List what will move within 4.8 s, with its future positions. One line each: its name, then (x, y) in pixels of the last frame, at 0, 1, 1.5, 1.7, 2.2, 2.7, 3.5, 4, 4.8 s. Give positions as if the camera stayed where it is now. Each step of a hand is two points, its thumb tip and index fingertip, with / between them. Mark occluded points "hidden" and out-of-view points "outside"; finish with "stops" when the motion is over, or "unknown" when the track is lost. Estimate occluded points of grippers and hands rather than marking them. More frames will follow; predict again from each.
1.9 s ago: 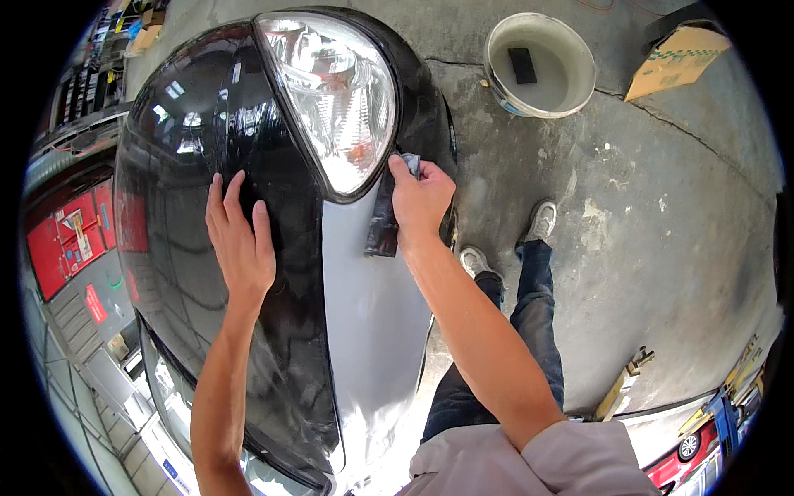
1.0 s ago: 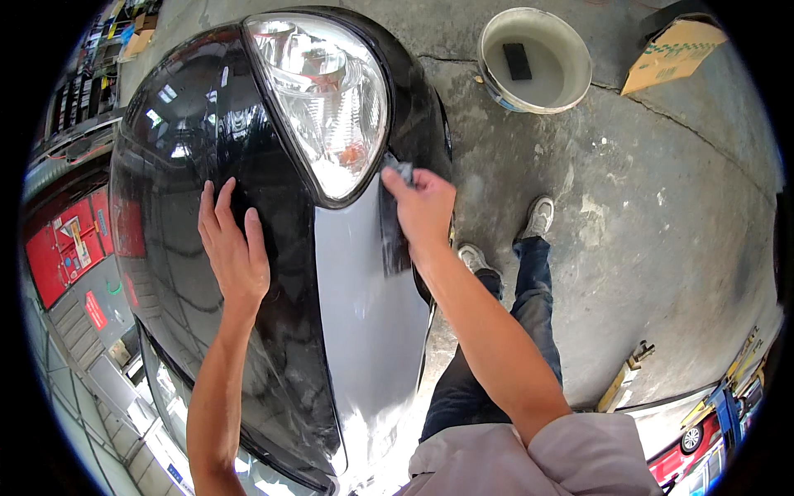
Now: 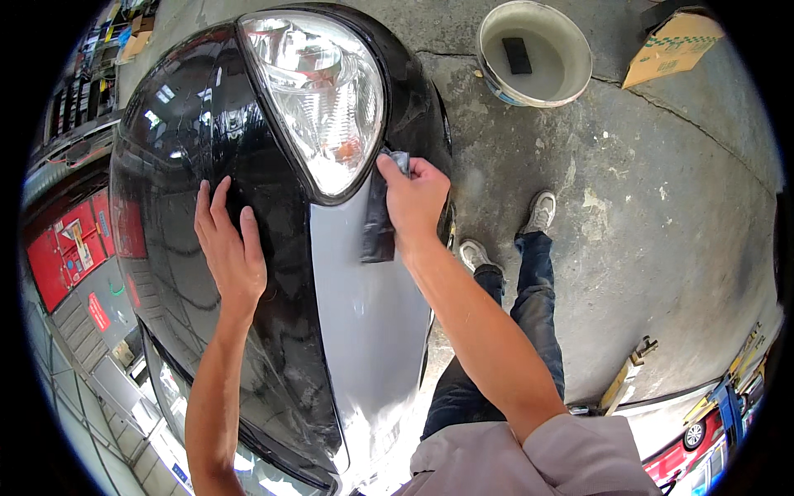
dark folded sandpaper: (380, 216) (385, 214) (376, 191) (373, 199) (366, 200) (373, 205) (376, 191) (372, 178) (375, 191)
left hand: (242, 213)/(224, 182) (232, 219)/(215, 186) (229, 223)/(212, 190) (229, 224)/(211, 191) (232, 224)/(211, 190) (228, 224)/(209, 189) stops
right hand: (378, 166)/(383, 183) (384, 235)/(387, 195) (386, 215)/(387, 182) (385, 219)/(383, 187) (385, 238)/(378, 196) (387, 232)/(383, 191) (396, 228)/(389, 186) (397, 224)/(387, 183) (395, 230)/(389, 190)

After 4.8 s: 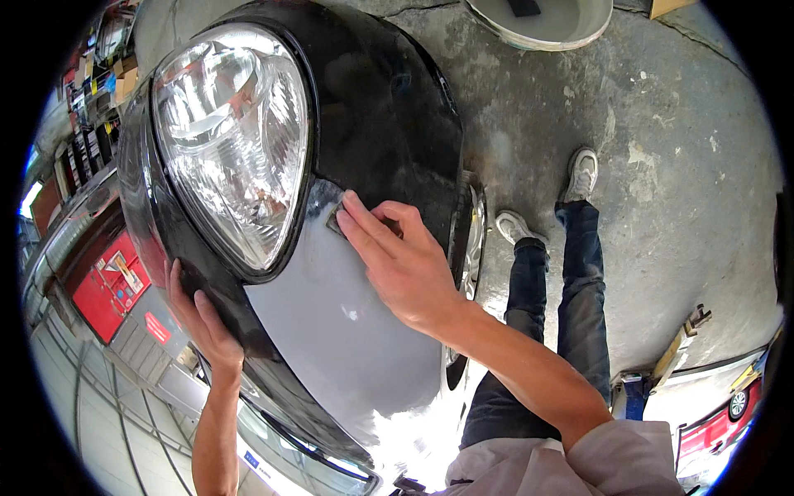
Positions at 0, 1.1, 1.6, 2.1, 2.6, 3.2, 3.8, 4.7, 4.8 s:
dark folded sandpaper: (336, 223) (345, 237) (324, 234) (350, 283) (341, 233) (338, 211) (381, 280) (364, 187) (361, 189)
right hand: (373, 263)/(349, 220) (375, 258)/(348, 216) (361, 262)/(335, 225) (373, 310)/(354, 270) (366, 270)/(353, 225) (374, 254)/(344, 205) (410, 321)/(386, 281) (352, 194)/(346, 178) (344, 192)/(339, 177)

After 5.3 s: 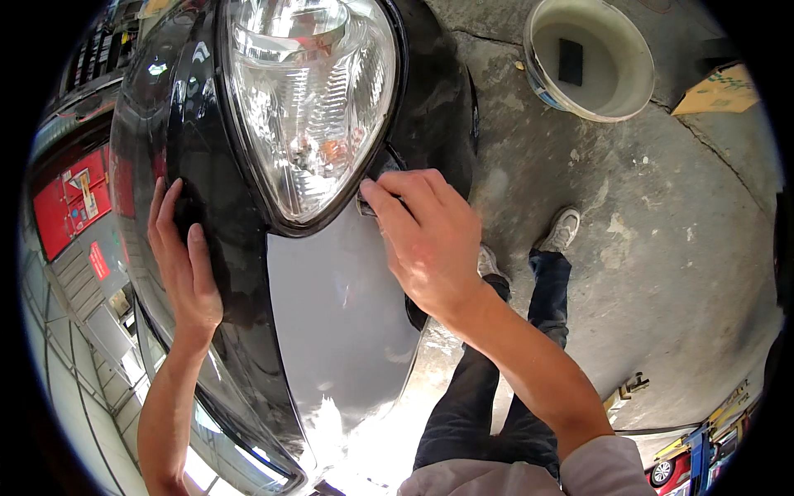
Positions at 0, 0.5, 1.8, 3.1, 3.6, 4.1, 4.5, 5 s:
dark folded sandpaper: (367, 203) (396, 167) (354, 246) (362, 253) (371, 276) (374, 264) (369, 251) (388, 259)
left hand: (187, 227)/(173, 181) (187, 226)/(174, 180) (190, 222)/(177, 177) (199, 212)/(181, 169) stops
right hand: (382, 212)/(372, 191) (407, 178)/(397, 153) (368, 262)/(363, 243) (383, 167)/(389, 201) (365, 189)/(371, 217) (375, 177)/(380, 205) (381, 165)/(383, 187) (371, 251)/(374, 232)

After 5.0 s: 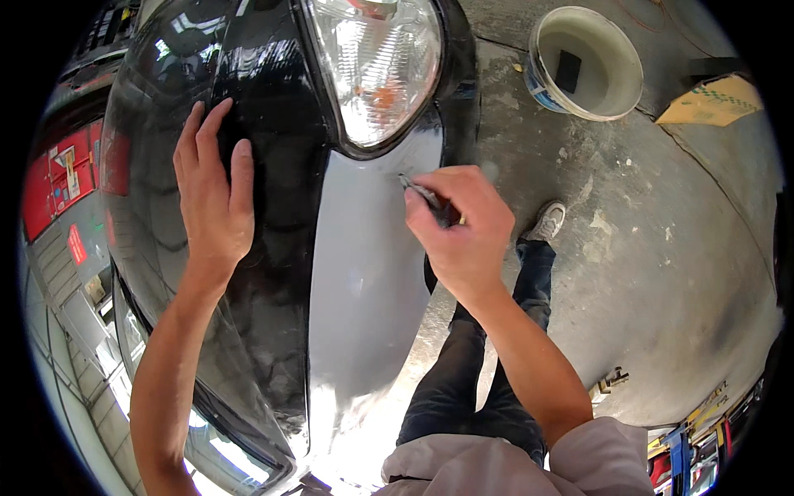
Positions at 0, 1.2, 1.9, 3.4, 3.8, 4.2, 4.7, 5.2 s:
dark folded sandpaper: (429, 200) (343, 168) (340, 171) (395, 226) (397, 237) (377, 235) (376, 229) (391, 240)
right hand: (412, 194)/(420, 173) (352, 190)/(340, 148) (353, 185)/(334, 145) (358, 162)/(376, 182) (362, 157)/(374, 166) (360, 144)/(371, 141) (361, 141)/(369, 138) (369, 151)/(383, 152)

